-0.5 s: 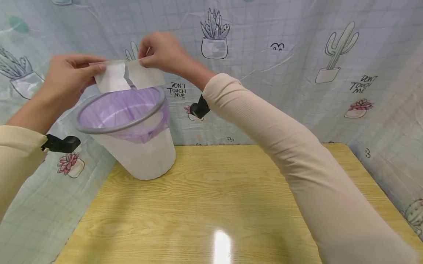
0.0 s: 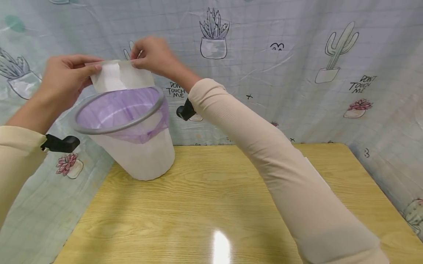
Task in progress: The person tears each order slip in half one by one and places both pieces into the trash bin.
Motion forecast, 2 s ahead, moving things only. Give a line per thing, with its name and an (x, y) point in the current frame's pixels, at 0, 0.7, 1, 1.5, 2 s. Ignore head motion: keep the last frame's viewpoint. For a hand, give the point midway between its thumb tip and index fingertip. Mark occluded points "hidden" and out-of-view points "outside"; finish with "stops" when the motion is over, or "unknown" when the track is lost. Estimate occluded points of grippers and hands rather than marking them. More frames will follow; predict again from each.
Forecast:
torn white paper slip half: (106, 76) (101, 82) (104, 84) (120, 117) hidden
torn white paper slip half: (137, 75) (134, 83) (133, 86) (138, 115) hidden
left hand: (101, 64) (96, 69) (98, 70) (97, 71) (107, 76)
right hand: (131, 62) (125, 70) (125, 72) (123, 74) (142, 79)

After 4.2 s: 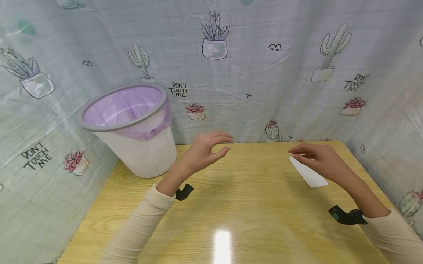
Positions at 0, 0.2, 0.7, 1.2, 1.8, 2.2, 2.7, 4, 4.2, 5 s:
left hand: (230, 147) (235, 155) (257, 165) (282, 170) (298, 167) (302, 167) (297, 171) (300, 182) (298, 186) (301, 181)
right hand: (291, 156) (300, 162) (310, 174) (312, 178) (309, 176) (307, 176) (307, 180) (309, 183) (309, 186) (312, 185)

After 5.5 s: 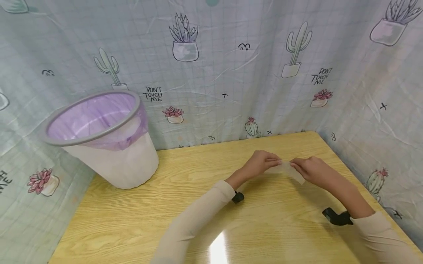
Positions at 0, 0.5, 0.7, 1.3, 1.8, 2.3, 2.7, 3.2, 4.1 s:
white paper order slip: (286, 170) (279, 171) (274, 167) (264, 157) (257, 152) (249, 150) (244, 148) (231, 142) (205, 112)
left hand: (282, 163) (276, 157) (271, 156) (261, 146) (253, 140) (245, 135) (237, 134) (217, 132) (184, 106)
right hand: (290, 166) (284, 164) (281, 161) (268, 150) (261, 143) (256, 139) (250, 137) (241, 132) (219, 100)

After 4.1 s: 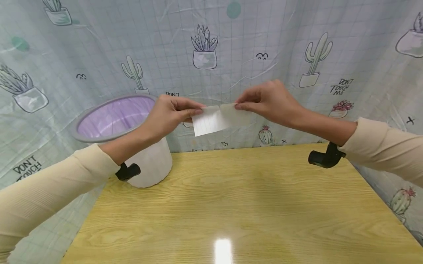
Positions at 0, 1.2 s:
white paper order slip: (221, 118) (168, 108)
left hand: (202, 111) (163, 101)
right hand: (235, 107) (232, 92)

